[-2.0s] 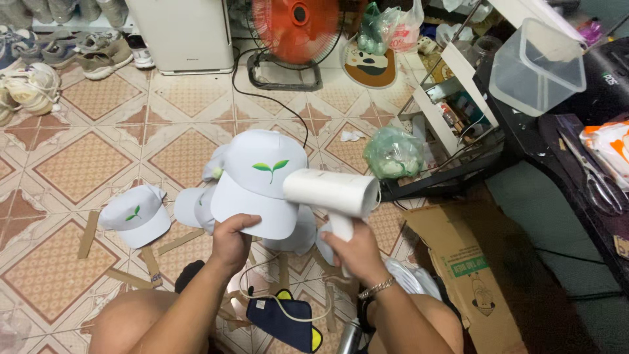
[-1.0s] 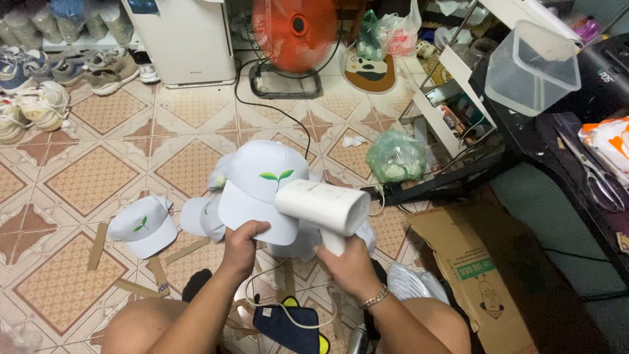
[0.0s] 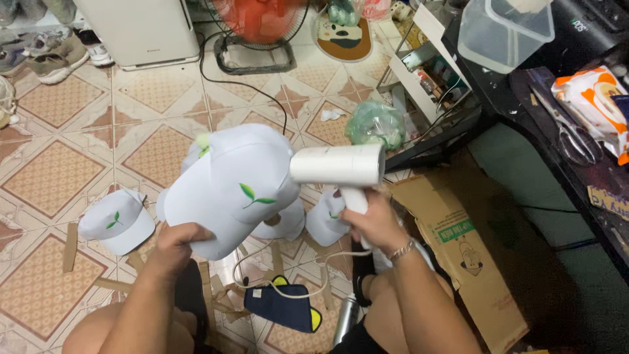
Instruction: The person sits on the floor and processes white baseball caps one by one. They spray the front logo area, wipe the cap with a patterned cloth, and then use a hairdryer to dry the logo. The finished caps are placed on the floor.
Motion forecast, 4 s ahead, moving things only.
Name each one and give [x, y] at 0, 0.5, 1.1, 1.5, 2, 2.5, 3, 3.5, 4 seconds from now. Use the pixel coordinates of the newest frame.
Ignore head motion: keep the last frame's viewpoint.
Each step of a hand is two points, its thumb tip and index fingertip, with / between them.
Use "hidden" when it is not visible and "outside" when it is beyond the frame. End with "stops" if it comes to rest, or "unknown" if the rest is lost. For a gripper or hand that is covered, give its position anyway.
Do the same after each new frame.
white baseball cap with green sprout logo: [234, 189] [243, 197] [252, 205] [253, 215] [263, 217] [252, 209] [251, 198] [246, 191] [245, 189]
white handheld steamer (hairdryer-like): [340, 171] [309, 197] [301, 201] [301, 211] [308, 194] [296, 212] [315, 181] [305, 188] [312, 178]
colorful patterned plush cloth: [201, 145] [218, 168] [225, 183] [233, 187] [239, 192] [231, 186] [218, 178] [212, 174] [208, 172]
left hand: [202, 234]/[210, 225] [232, 237]/[234, 217] [237, 236]/[245, 212] [236, 240]/[245, 219] [237, 248]/[249, 225] [237, 241]/[245, 217] [235, 234]/[239, 210] [240, 230]/[237, 204] [241, 229]/[239, 209]
right hand: [339, 219]/[337, 201] [325, 227]/[327, 207] [318, 229]/[320, 216] [324, 224]/[325, 207] [326, 220]/[326, 207] [324, 225]/[323, 209] [320, 221]/[326, 205] [312, 221]/[320, 208] [309, 218]/[318, 203]

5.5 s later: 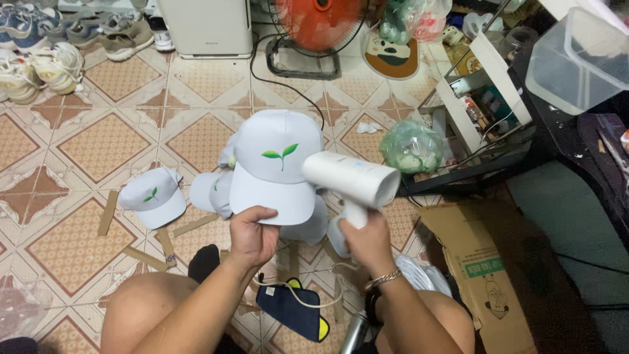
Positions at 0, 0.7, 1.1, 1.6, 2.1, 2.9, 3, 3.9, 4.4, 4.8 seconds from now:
white baseball cap with green sprout logo: [276, 165] [278, 170] [282, 177] [297, 199] [310, 186] [273, 164] [271, 165] [272, 162] [267, 165] [261, 173]
white handheld steamer (hairdryer-like): [352, 184] [362, 187] [370, 180] [433, 172] [408, 169] [352, 191] [349, 192] [370, 182] [371, 190] [375, 187]
colorful patterned plush cloth: hidden hidden hidden [339, 249] [319, 240] [306, 202] [306, 203] [306, 208] [282, 226] [265, 238]
left hand: [271, 211]/[273, 178] [258, 215]/[268, 180] [263, 216]/[275, 184] [234, 186]/[271, 180] [269, 186]/[287, 180] [249, 187]/[256, 172] [250, 187]/[257, 172] [253, 187]/[256, 171] [232, 182]/[242, 166] [214, 180]/[229, 159]
right hand: [340, 221]/[348, 214] [348, 227]/[354, 217] [356, 223]/[362, 208] [388, 194]/[395, 187] [381, 191]/[380, 192] [345, 214]/[348, 216] [344, 215]/[347, 213] [354, 212]/[356, 213] [368, 215]/[373, 204] [371, 217]/[373, 209]

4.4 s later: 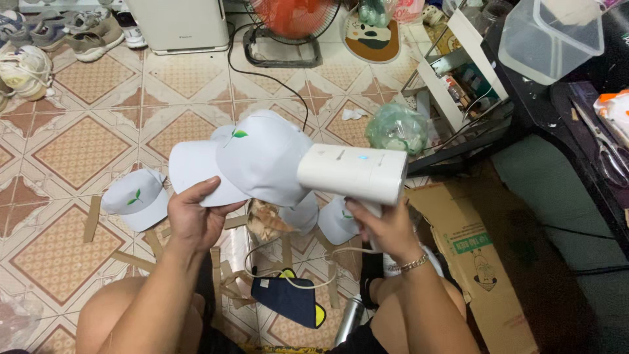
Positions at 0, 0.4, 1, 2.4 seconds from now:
white baseball cap with green sprout logo: [248, 159] [242, 168] [286, 185] [246, 176]
white handheld steamer (hairdryer-like): [355, 177] [360, 174] [367, 164] [341, 189]
colorful patterned plush cloth: [267, 219] [251, 233] [291, 235] [261, 229]
left hand: [212, 179]/[223, 161] [193, 178]/[208, 155] [234, 177]/[269, 172] [206, 170]/[228, 158]
right hand: [353, 202]/[358, 192] [356, 204]/[359, 196] [333, 191]/[338, 189] [340, 225]/[342, 211]

